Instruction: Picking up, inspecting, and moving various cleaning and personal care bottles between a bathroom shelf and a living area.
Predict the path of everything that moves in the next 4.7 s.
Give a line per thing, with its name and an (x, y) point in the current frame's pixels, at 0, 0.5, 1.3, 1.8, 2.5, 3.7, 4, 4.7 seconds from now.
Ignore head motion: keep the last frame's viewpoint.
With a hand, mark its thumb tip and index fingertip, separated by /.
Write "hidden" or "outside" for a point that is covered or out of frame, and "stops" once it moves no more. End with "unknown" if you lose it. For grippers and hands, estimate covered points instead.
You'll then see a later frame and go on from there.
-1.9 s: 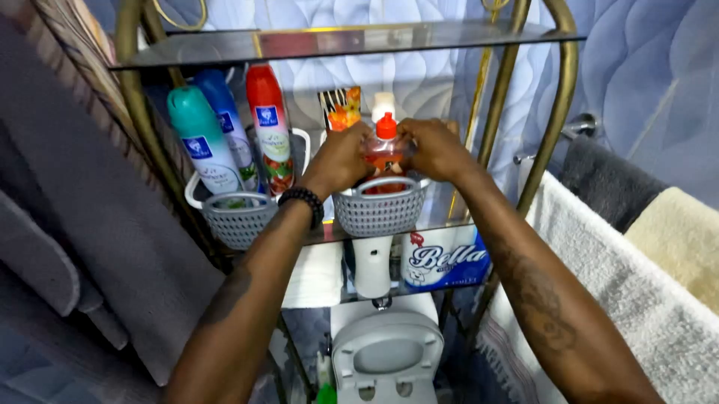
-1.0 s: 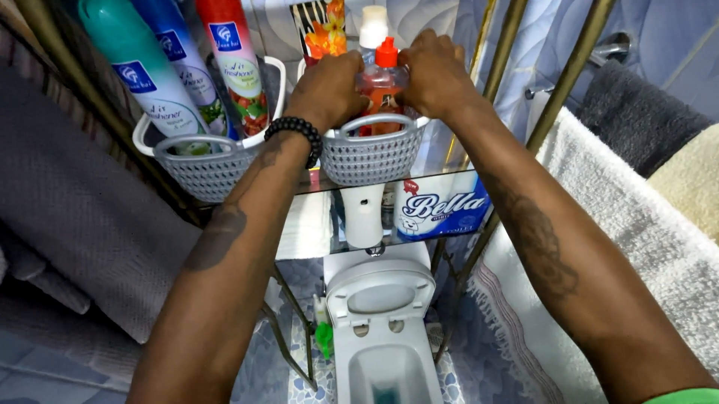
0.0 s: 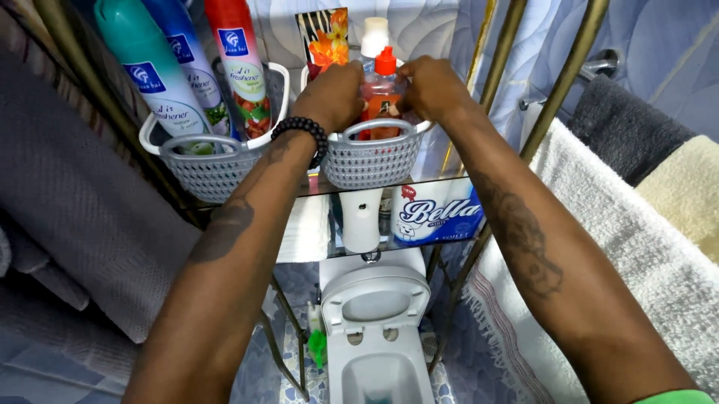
left hand: (360, 105)/(354, 86) (355, 101)/(355, 88) (362, 98)/(356, 85) (365, 80)/(370, 67) (415, 183)/(410, 185) outside outside outside
right hand: (395, 112)/(400, 81) (398, 112)/(397, 83) (397, 113)/(397, 78) (423, 69)/(427, 67) (476, 173)/(464, 172) outside outside outside

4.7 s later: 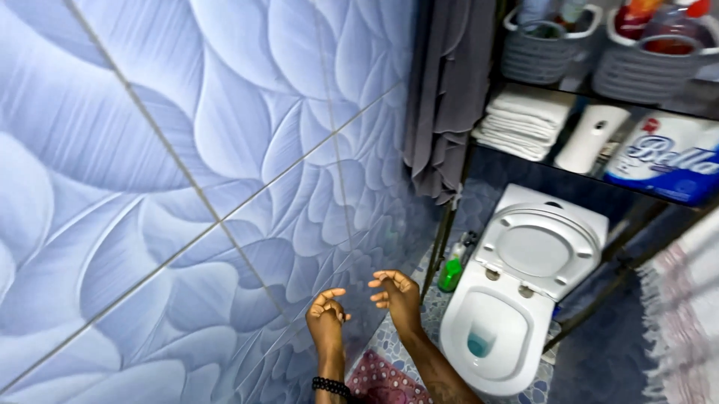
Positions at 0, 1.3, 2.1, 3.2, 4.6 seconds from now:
left hand: (333, 309)/(343, 292) outside outside unknown
right hand: (384, 276)/(376, 275) outside outside outside unknown

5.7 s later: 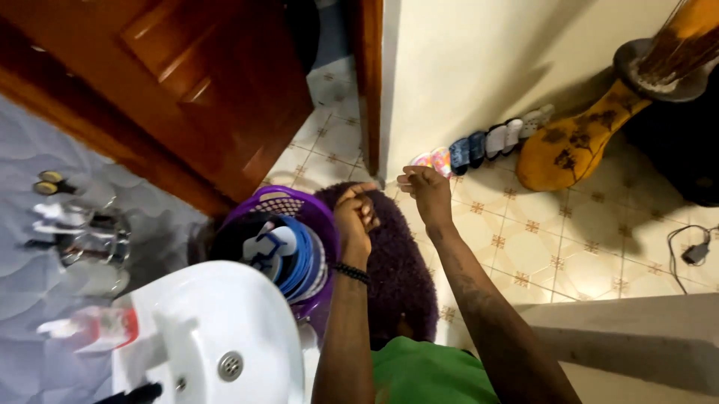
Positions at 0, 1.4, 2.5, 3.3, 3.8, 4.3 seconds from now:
left hand: (356, 193)/(372, 193) (503, 67)/(503, 59) (656, 84)/(660, 79) outside outside outside
right hand: (412, 174)/(404, 171) (556, 82)/(552, 81) outside/(716, 108) outside outside outside

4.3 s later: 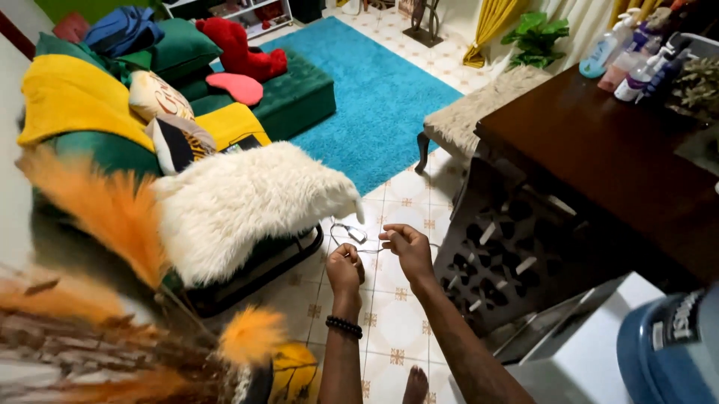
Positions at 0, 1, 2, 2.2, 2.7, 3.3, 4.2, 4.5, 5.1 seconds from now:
left hand: (350, 256)/(355, 257) (375, 169)/(378, 165) (347, 122)/(348, 118) (351, 112)/(351, 107) (382, 95)/(384, 89) (409, 69)/(410, 63) (386, 32)/(389, 26) (378, 31)/(380, 25) (381, 13)/(383, 7)
right hand: (391, 232)/(385, 230) (414, 155)/(409, 155) (385, 111)/(382, 112) (391, 102)/(388, 103) (426, 83)/(422, 84) (439, 66)/(437, 68) (415, 24)/(414, 26) (407, 22)/(405, 23) outside

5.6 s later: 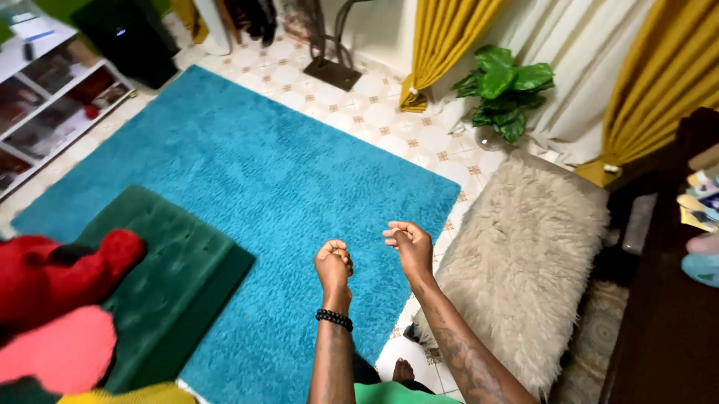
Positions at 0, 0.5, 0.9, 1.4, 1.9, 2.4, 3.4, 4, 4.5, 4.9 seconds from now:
left hand: (341, 254)/(345, 246) (336, 174)/(341, 167) (340, 143)/(343, 138) (357, 129)/(361, 123) (401, 98)/(406, 90) (432, 82)/(437, 75) (481, 14)/(486, 9) (509, 10)/(515, 3) (545, 2)/outside (574, 8)/(580, 5)
right hand: (397, 230)/(390, 224) (391, 165)/(386, 161) (389, 140)/(386, 135) (408, 124)/(406, 120) (455, 88)/(451, 85) (485, 77)/(482, 74) (528, 37)/(523, 35) (555, 26)/(554, 24) (598, 8)/(597, 7) (624, 17)/(623, 18)

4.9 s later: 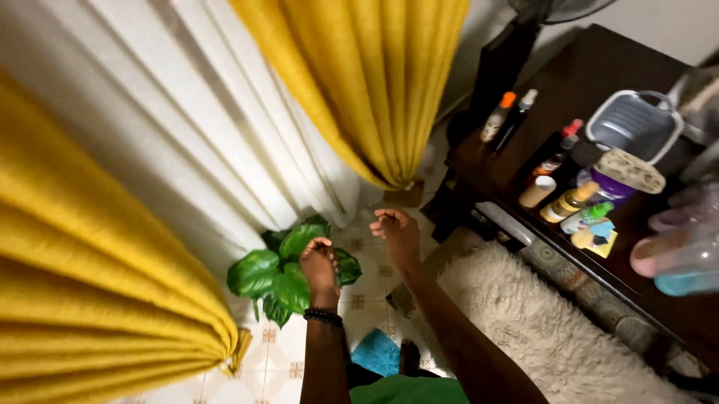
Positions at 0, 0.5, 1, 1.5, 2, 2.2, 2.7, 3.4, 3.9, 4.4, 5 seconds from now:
small clear bottle with orange cap: (497, 118) (497, 118) (497, 118) (497, 118) (497, 118) (497, 118) (497, 118) (484, 132) (486, 124) (474, 154) (555, 176)
left hand: (323, 246)/(327, 243) (329, 177)/(334, 176) (332, 177)/(335, 175) (372, 177)/(377, 180) (406, 176)/(410, 176) (402, 172)/(409, 167) (441, 149)/(439, 134) (479, 139)/(481, 110) (484, 128)/(487, 111) (467, 160)/(480, 140) (550, 165)/(566, 161)
right hand: (383, 216)/(377, 211) (391, 169)/(386, 166) (394, 183)/(390, 179) (440, 190)/(435, 188) (461, 177)/(459, 175) (459, 178)/(460, 173) (460, 150)/(474, 143) (469, 138)/(486, 132) (465, 139)/(485, 135) (468, 172)/(487, 165) (519, 195)/(522, 192)

